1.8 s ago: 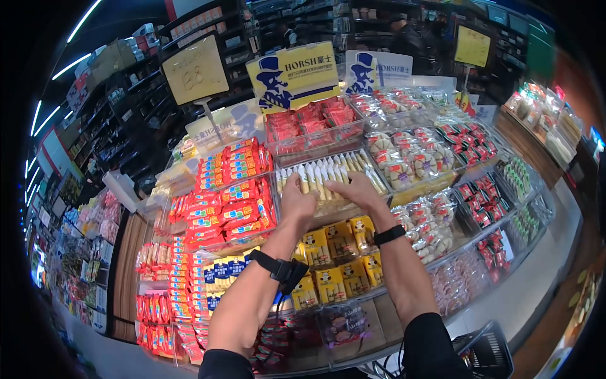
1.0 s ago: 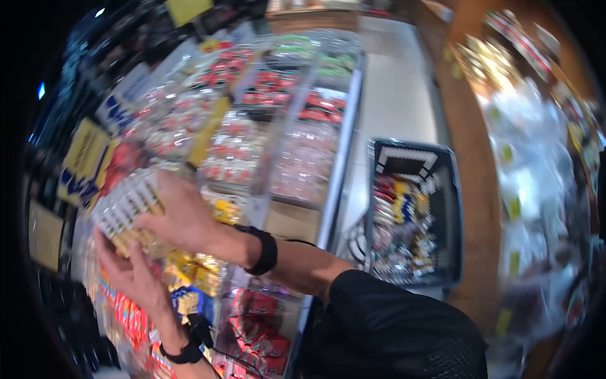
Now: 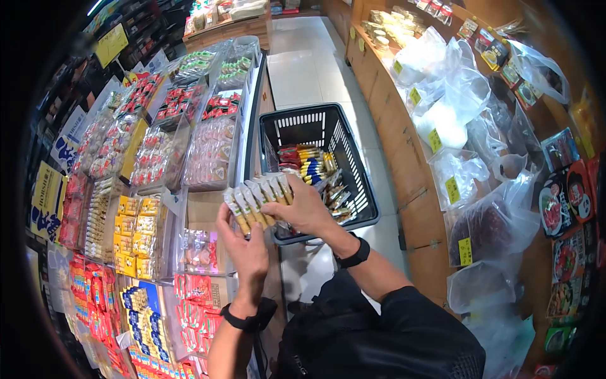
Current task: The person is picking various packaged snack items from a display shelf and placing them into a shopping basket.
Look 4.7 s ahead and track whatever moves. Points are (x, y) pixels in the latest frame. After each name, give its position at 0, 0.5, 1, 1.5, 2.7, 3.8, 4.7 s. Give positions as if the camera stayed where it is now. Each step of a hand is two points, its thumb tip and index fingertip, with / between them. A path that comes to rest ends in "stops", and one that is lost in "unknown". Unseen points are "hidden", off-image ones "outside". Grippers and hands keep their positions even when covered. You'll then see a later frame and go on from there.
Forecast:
bunch of white and gold snack packets: (259, 200) (307, 155) (316, 144) (317, 149) (318, 145) (319, 145) (317, 153)
left hand: (255, 224)/(228, 201) (314, 164)/(292, 162) (321, 145)/(308, 151) (324, 147)/(311, 156) (333, 142)/(326, 145) (338, 148)/(333, 149) (337, 144)/(330, 148)
right hand: (266, 207)/(274, 182) (316, 153)/(315, 137) (323, 139)/(319, 128) (319, 138)/(313, 137) (321, 133)/(321, 134) (314, 150)/(312, 150) (314, 160)/(309, 149)

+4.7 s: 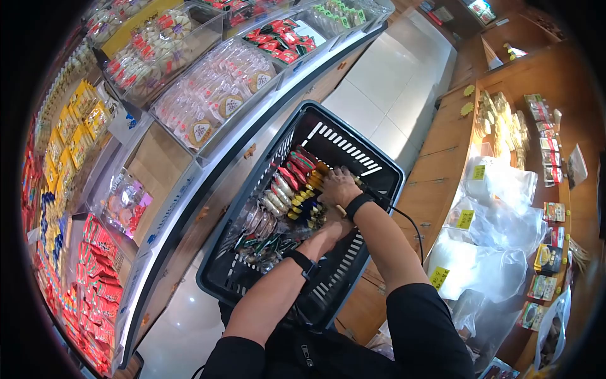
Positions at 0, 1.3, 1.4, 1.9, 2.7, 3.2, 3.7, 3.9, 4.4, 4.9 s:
left hand: (359, 221)/(348, 208) (226, 315)/(236, 301) (223, 321)/(232, 308) (199, 352)/(201, 340) (150, 355)/(152, 350) (153, 346)/(157, 342) (122, 354)/(124, 353) (114, 352)/(116, 355) stops
right hand: (320, 201)/(328, 181) (295, 294)/(288, 274) (285, 304)/(277, 281) outside unknown

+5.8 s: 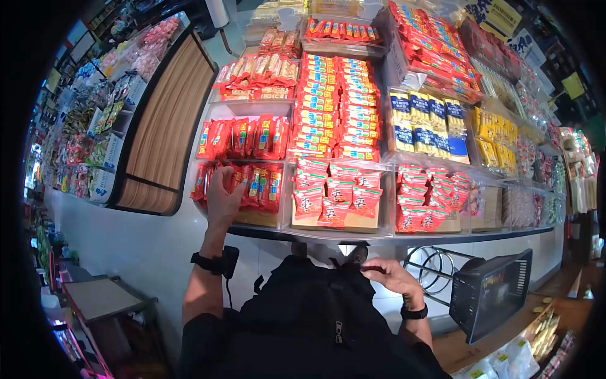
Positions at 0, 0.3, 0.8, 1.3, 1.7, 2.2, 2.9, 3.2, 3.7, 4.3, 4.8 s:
left hand: (242, 185)/(232, 171) (256, 195)/(238, 169) (256, 198)/(243, 176) (208, 159)/(195, 145) (234, 148)/(208, 133) (237, 146)/(216, 130) (233, 142)/(219, 132) (230, 140)/(221, 123) (217, 140)/(213, 122) (209, 136)/(223, 121) (219, 133)/(226, 122)
right hand: (366, 276)/(362, 269) (328, 223)/(326, 214) (256, 136)/(274, 129) (250, 143)/(265, 121) (254, 148)/(265, 125) (250, 146)/(260, 125) (237, 138)/(249, 129) (235, 138)/(246, 133) (229, 137)/(233, 129) (218, 127)/(225, 118) (228, 123)/(238, 114)

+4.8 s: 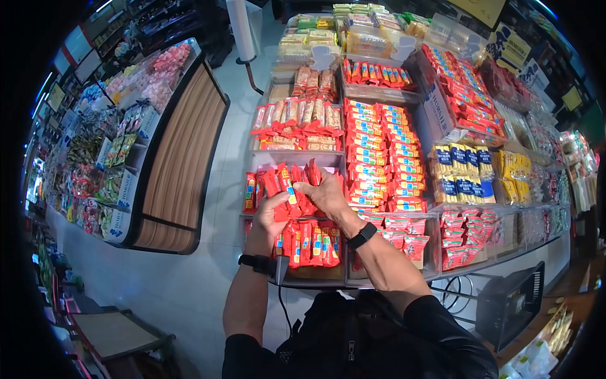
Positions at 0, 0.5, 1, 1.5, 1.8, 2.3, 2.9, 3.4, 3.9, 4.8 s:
bunch of red snack packets: (289, 190) (289, 193) (306, 208) (387, 282) (437, 315) (486, 345) (503, 328) (517, 316) (520, 311) (512, 306)
left hand: (286, 195)/(290, 182) (290, 198)/(293, 183) (314, 219)/(312, 195) (393, 307)/(391, 269) (435, 335)/(442, 314) (484, 359)/(490, 340) (502, 337)/(506, 321) (517, 326)/(518, 313) (519, 320)/(522, 315) (508, 306)/(508, 297)
right hand: (295, 184)/(300, 173) (297, 188)/(303, 179) (318, 210)/(317, 197) (393, 291)/(392, 273) (446, 331)/(446, 317) (498, 353)/(497, 338) (515, 329)/(515, 322) (528, 317)/(524, 311) (525, 313)/(524, 306) (519, 313)/(520, 311)

